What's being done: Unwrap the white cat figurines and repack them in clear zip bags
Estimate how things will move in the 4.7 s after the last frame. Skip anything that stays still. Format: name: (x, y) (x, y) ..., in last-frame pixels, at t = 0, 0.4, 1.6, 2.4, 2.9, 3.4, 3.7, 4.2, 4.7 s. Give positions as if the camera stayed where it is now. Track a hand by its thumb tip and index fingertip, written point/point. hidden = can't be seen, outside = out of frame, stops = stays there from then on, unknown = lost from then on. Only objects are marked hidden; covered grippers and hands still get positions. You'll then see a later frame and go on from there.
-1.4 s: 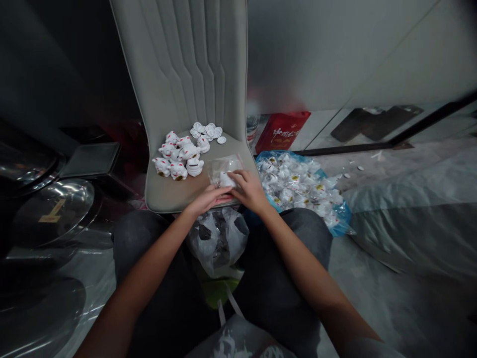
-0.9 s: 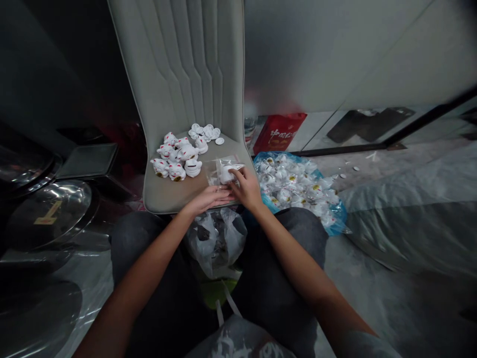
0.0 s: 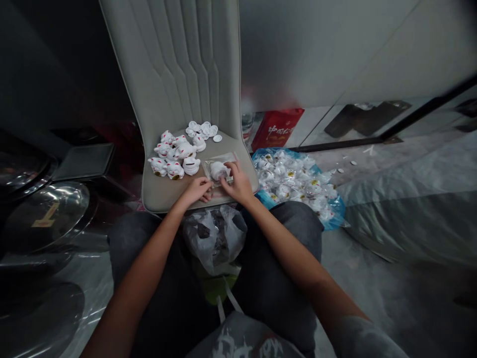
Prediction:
left hand: (213, 184)/(211, 187) (213, 183)/(212, 185) (214, 181)/(212, 184) (214, 182)/(212, 184) (214, 182)/(212, 184) (214, 182)/(212, 184) (214, 182)/(211, 185) (201, 187)/(204, 175) (215, 184)/(219, 185)
right hand: (221, 177)/(221, 166) (213, 195)/(208, 192) (215, 190)/(209, 185) (216, 188)/(212, 188) (215, 190)/(210, 189) (218, 185)/(216, 189) (284, 153)/(282, 162) (249, 180)/(249, 178) (237, 183)/(234, 183)

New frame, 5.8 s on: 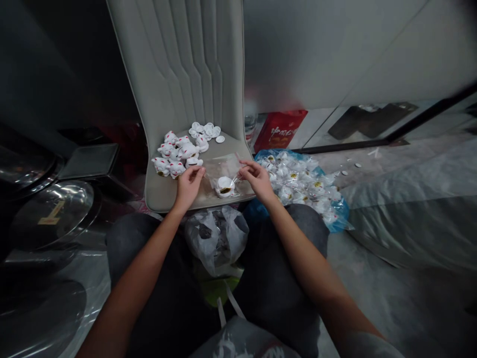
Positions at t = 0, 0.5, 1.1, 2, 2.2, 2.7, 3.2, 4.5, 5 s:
white cat figurine: (224, 185) (225, 184) (225, 184) (226, 184) (226, 183) (225, 208) hidden hidden hidden
clear zip bag: (223, 179) (223, 178) (223, 179) (224, 184) (224, 183) (224, 204) hidden hidden hidden
clear zip bag: hidden hidden hidden (225, 168) (225, 168) (225, 168) (225, 171) (226, 170) (218, 183)
left hand: (204, 169)/(205, 171) (203, 169)/(198, 169) (206, 172)/(207, 172) (208, 176)/(206, 177) (208, 175)/(206, 176) (212, 192)/(211, 193) (218, 188)/(220, 189) (197, 174)/(201, 158) (197, 173)/(201, 161)
right hand: (239, 169)/(239, 164) (241, 168)/(240, 172) (241, 170)/(244, 169) (240, 176)/(239, 177) (239, 177)/(238, 178) (240, 200)/(239, 201) (235, 180)/(233, 172) (227, 187)/(219, 180) (230, 187)/(226, 182)

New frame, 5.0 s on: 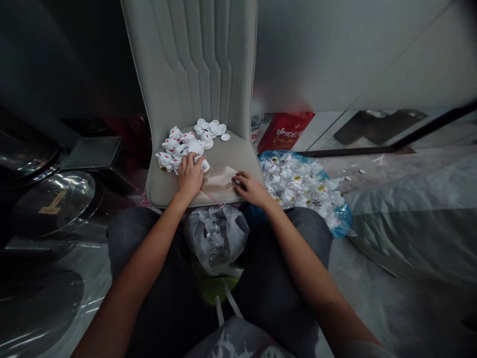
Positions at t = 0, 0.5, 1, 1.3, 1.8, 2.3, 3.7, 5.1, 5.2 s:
white cat figurine: (195, 148) (196, 148) (204, 144) (227, 175) (246, 168) (226, 184) (231, 182) (231, 174) (230, 174)
clear zip bag: (221, 181) (219, 178) (222, 180) (222, 180) (227, 178) (229, 173) stops
left hand: (200, 170)/(205, 158) (198, 155)/(195, 145) (201, 152)/(203, 141) (216, 172)/(217, 161) (218, 180)/(219, 180) (215, 178)/(220, 178) (222, 173)/(225, 174) (218, 188)/(220, 188) (217, 187)/(220, 187)
right hand: (233, 186)/(229, 181) (232, 178)/(228, 176) (227, 179)/(230, 159) (228, 185)/(229, 168) (244, 175)/(248, 158) (227, 195)/(223, 175) (229, 191)/(228, 172) (232, 182)/(231, 167) (233, 180)/(230, 169)

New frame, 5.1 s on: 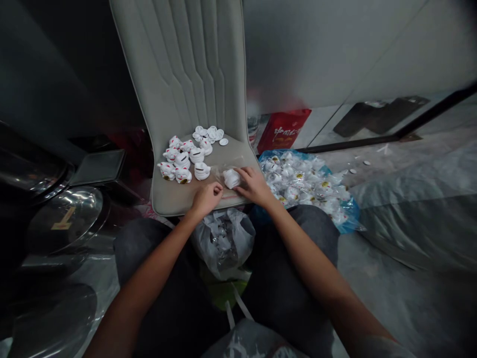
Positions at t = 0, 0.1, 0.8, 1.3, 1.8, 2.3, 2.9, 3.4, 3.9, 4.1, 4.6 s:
left hand: (221, 192)/(223, 192) (220, 192)/(222, 191) (220, 188)/(219, 194) (219, 186)/(220, 192) (219, 187)/(220, 193) (215, 185)/(216, 189) (211, 190)/(220, 176) (220, 182)/(224, 183) (214, 170)/(213, 172) (212, 167)/(210, 171) (214, 170)/(211, 170)
right hand: (234, 186)/(232, 171) (235, 184)/(231, 173) (227, 191)/(224, 190) (221, 192)/(218, 192) (221, 193)/(219, 194) (266, 160)/(267, 166) (253, 178)/(252, 180) (245, 183)/(238, 179) (251, 170)/(250, 169) (247, 173)/(247, 169) (233, 172)/(235, 174)

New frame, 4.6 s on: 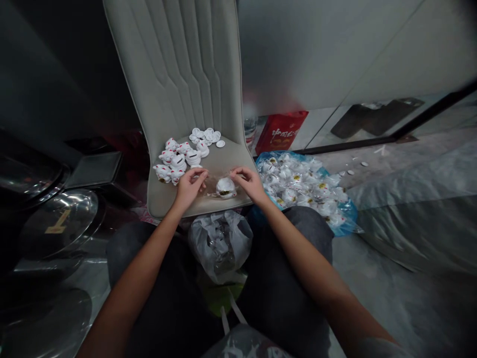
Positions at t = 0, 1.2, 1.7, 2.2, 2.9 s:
left hand: (209, 173)/(207, 173) (204, 171)/(203, 170) (204, 173)/(206, 172) (204, 175)/(205, 176) (204, 182)/(203, 182)
right hand: (229, 175)/(231, 176) (238, 174)/(243, 168) (238, 175)/(237, 173) (239, 176)/(238, 179) (236, 182)/(237, 185)

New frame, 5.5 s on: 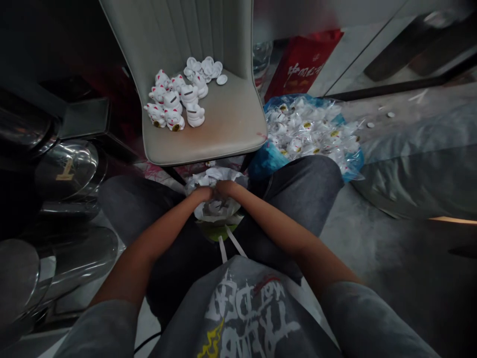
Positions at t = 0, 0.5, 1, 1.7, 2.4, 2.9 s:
bunch of white cat figurines: (174, 101) (174, 101) (174, 101) (174, 101) (173, 101) (175, 91)
left hand: (213, 194)/(212, 192) (210, 186)/(205, 183) (226, 181)/(229, 178) (194, 144)/(198, 137) (188, 126)/(168, 103) (185, 113)/(162, 95)
right hand: (219, 196)/(216, 191) (233, 191)/(229, 174) (255, 139)/(244, 129) (265, 149)/(264, 149) (188, 123)/(203, 87) (189, 118)/(200, 90)

